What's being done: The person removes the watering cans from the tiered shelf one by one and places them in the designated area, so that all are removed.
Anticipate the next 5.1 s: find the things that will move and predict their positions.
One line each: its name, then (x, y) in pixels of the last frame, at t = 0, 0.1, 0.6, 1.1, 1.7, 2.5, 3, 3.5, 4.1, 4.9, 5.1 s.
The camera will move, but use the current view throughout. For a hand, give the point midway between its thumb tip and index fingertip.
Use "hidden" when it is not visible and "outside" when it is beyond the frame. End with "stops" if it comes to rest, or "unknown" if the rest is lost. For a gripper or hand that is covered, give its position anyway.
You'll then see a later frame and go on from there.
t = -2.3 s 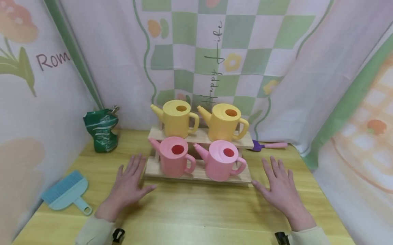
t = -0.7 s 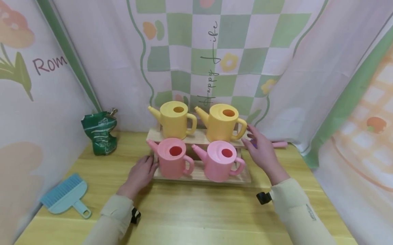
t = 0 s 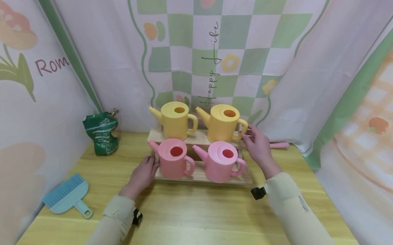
golden yellow watering can: (223, 122) (223, 122) (228, 121) (247, 120) (276, 129) (290, 143) (278, 153) (268, 153) (261, 152) stops
right hand: (251, 129) (251, 129) (255, 129) (276, 129) (304, 140) (317, 158) (305, 165) (294, 164) (284, 162) (279, 139) (266, 133)

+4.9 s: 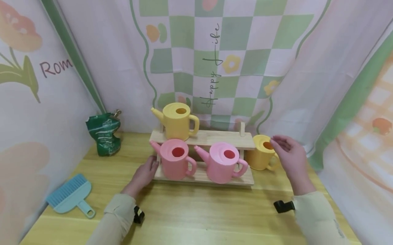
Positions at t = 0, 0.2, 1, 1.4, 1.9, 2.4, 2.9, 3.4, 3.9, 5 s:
pale yellow watering can: (177, 121) (177, 121) (177, 121) (177, 121) (177, 121) (178, 122) (187, 117) (198, 114) (224, 115) (281, 131)
right hand: (280, 139) (267, 133) (222, 125) (209, 124) (204, 124) (204, 128) (211, 123) (226, 120) (254, 121) (313, 142)

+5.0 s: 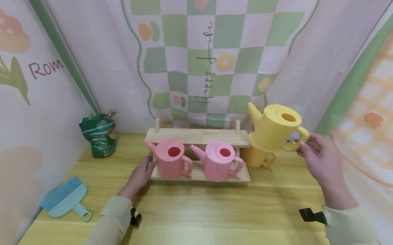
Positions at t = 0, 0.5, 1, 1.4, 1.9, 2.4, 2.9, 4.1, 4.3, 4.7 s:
pale yellow watering can: (275, 128) (299, 136) (306, 144) (296, 152) (290, 155) stops
right hand: (307, 138) (330, 150) (333, 159) (323, 163) (316, 166) (313, 168) (319, 162) (256, 164) (251, 164) (247, 164)

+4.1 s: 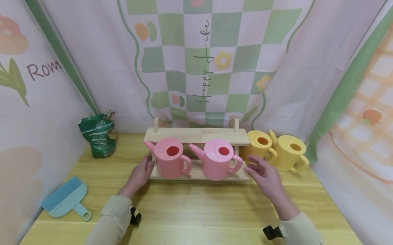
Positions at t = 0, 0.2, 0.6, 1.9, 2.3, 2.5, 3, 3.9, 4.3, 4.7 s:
light pink watering can: (217, 159) (217, 159) (217, 160) (223, 161) (231, 163) (240, 164) (262, 166) (272, 174) (269, 175) (267, 174)
right hand: (255, 162) (250, 162) (246, 162) (254, 166) (262, 168) (271, 170) (292, 177) (303, 185) (299, 185) (294, 186)

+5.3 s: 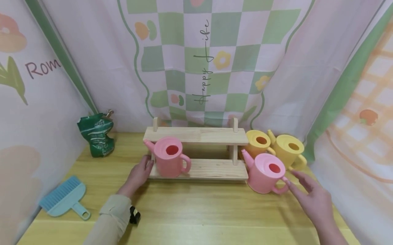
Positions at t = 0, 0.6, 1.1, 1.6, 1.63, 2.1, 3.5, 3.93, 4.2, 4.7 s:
coral pink watering can: (169, 158) (169, 158) (169, 158) (169, 158) (169, 158) (169, 158) (169, 158) (175, 160) (182, 161) (199, 160)
right hand: (297, 175) (269, 173) (241, 175) (221, 178) (219, 178) (207, 173) (195, 169) (203, 167) (210, 168) (228, 169)

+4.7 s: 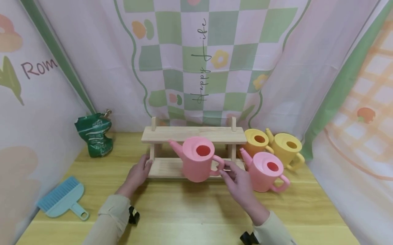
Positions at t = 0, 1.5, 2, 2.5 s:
coral pink watering can: (198, 159) (296, 150) (317, 161) (308, 173)
right hand: (227, 168) (329, 168) (346, 183) (336, 192)

